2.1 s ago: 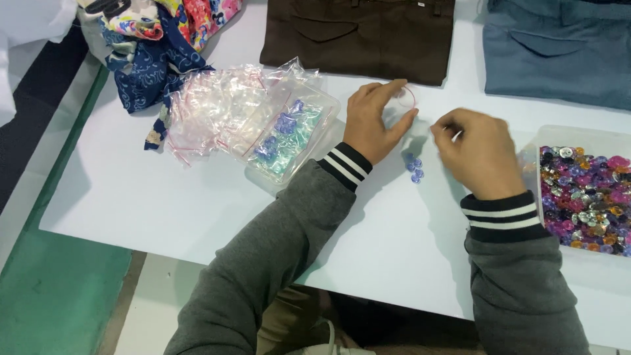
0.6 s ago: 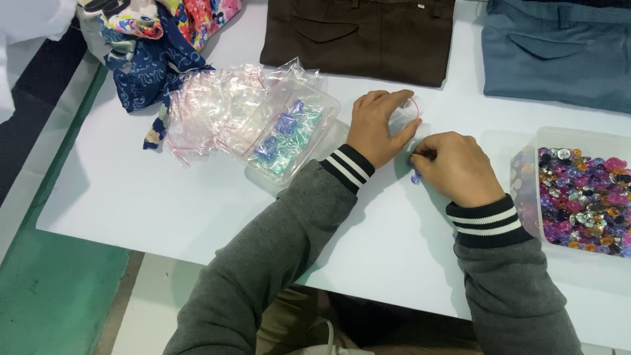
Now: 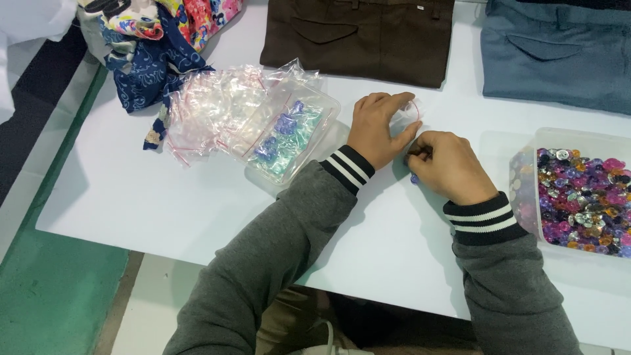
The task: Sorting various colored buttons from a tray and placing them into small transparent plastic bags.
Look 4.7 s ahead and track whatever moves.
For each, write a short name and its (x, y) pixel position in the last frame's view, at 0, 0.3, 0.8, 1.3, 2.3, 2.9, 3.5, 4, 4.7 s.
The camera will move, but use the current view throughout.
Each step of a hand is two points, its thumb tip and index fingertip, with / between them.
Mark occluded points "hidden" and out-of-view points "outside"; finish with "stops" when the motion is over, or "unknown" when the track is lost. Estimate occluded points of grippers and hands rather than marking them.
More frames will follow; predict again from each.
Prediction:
small clear zip bag: (405, 116) (405, 118) (413, 129) (398, 111) (405, 116) (415, 127) (403, 116) (415, 126) (417, 140)
purple button: hidden (415, 147) (428, 112) hidden hidden hidden hidden hidden hidden
purple button: (418, 174) (418, 174) (418, 174) (418, 174) (418, 174) (438, 120) hidden hidden hidden
purple button: (414, 179) (414, 179) (414, 179) (414, 179) (414, 179) (414, 179) (413, 177) (434, 117) hidden
left hand: (417, 123)/(412, 97) (417, 125)/(412, 96) (428, 135)/(429, 106) (411, 114)/(404, 90) (416, 122)/(411, 97) (427, 134)/(427, 108) (415, 123)/(410, 97) (428, 132)/(426, 108) (421, 134)/(431, 111)
right hand: (409, 160)/(414, 157) (414, 150)/(416, 146) (430, 117)/(431, 119) (392, 176)/(401, 167) (428, 185)/(409, 169) (441, 126)/(437, 118) (407, 187)/(412, 181) (436, 120)/(440, 116) (433, 122)/(429, 129)

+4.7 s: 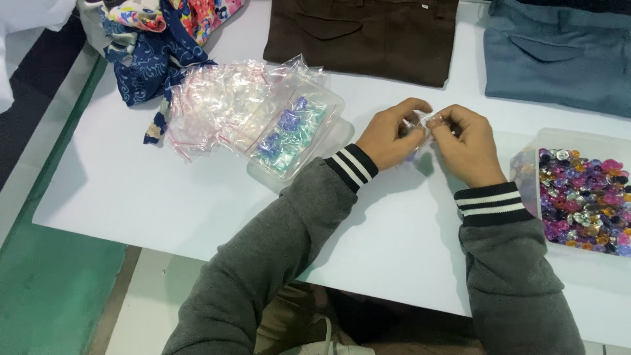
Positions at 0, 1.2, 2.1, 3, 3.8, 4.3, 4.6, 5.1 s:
small clear zip bag: (418, 138) (410, 154) (415, 149) (411, 146) (408, 142) (291, 134) (274, 152) (273, 157)
left hand: (422, 132)/(432, 110) (419, 131)/(409, 134) (406, 126)/(397, 133) (408, 127)/(398, 126) (410, 131)/(404, 134) (285, 111)/(281, 118) (259, 124)/(253, 138) (262, 139)/(255, 133)
right hand: (434, 121)/(430, 127) (432, 133)/(427, 139) (422, 139)/(427, 150) (417, 140)/(419, 139) (426, 134)/(430, 141) (421, 133)/(430, 136) (420, 135)/(431, 136) (416, 136)/(426, 135)

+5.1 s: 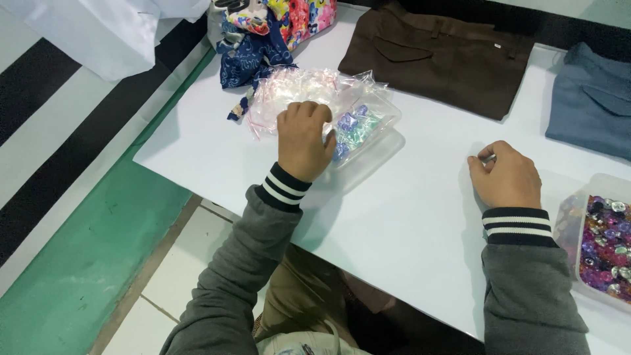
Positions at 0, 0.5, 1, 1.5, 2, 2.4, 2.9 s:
left hand: (331, 131)/(328, 123) (391, 143)/(384, 141) (467, 152)/(461, 152) (461, 156)/(461, 154) stops
right hand: (473, 159)/(484, 161) (474, 160)/(482, 159) (486, 160)/(484, 160) stops

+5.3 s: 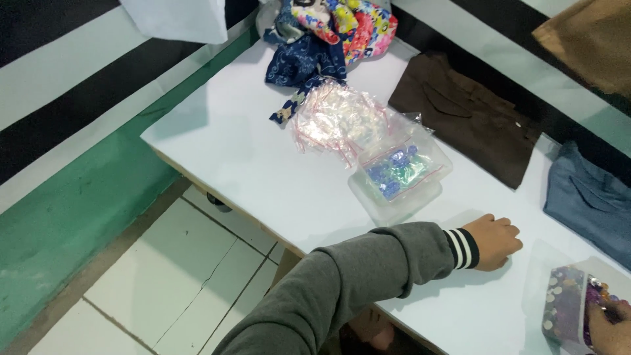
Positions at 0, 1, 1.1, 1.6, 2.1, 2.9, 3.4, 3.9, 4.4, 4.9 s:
left hand: (505, 255)/(505, 250) (575, 270)/(587, 269) (611, 278)/(626, 281) (627, 315)/outside outside outside outside outside outside outside
right hand: (594, 298)/(599, 299) outside outside outside outside outside outside outside (620, 328)/(617, 315) outside

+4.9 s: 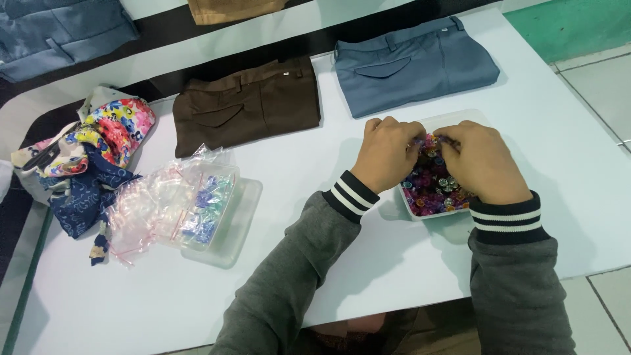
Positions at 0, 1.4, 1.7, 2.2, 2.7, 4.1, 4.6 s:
purple button: hidden hidden (312, 206) (309, 181) (309, 182) (316, 179) (316, 179)
left hand: (410, 143)/(420, 144) (317, 175)/(315, 171) (305, 185)/(304, 178) (304, 187)/(305, 176) (306, 186)/(305, 177) (350, 201)/(350, 217) (395, 162)/(412, 161)
right hand: (445, 145)/(434, 135) (433, 135)/(428, 150) (312, 205)/(308, 201) (311, 184)/(307, 178) (307, 186)/(308, 178) (449, 163)/(448, 155) (443, 156)/(438, 148)

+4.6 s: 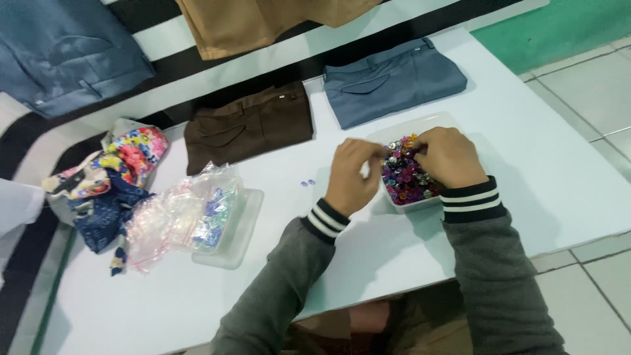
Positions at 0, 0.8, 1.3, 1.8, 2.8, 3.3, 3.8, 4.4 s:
left hand: (373, 159)/(386, 156) (404, 143)/(404, 140) (399, 149)/(404, 139) (401, 146)/(407, 133) (401, 133)/(405, 126) (398, 141)/(403, 134) stops
right hand: (420, 153)/(416, 148) (437, 161)/(434, 152) (429, 143)/(423, 138) (425, 138)/(415, 129) (418, 157)/(419, 145) (420, 162)/(417, 151) (422, 144)/(414, 124) (420, 140)/(412, 123)

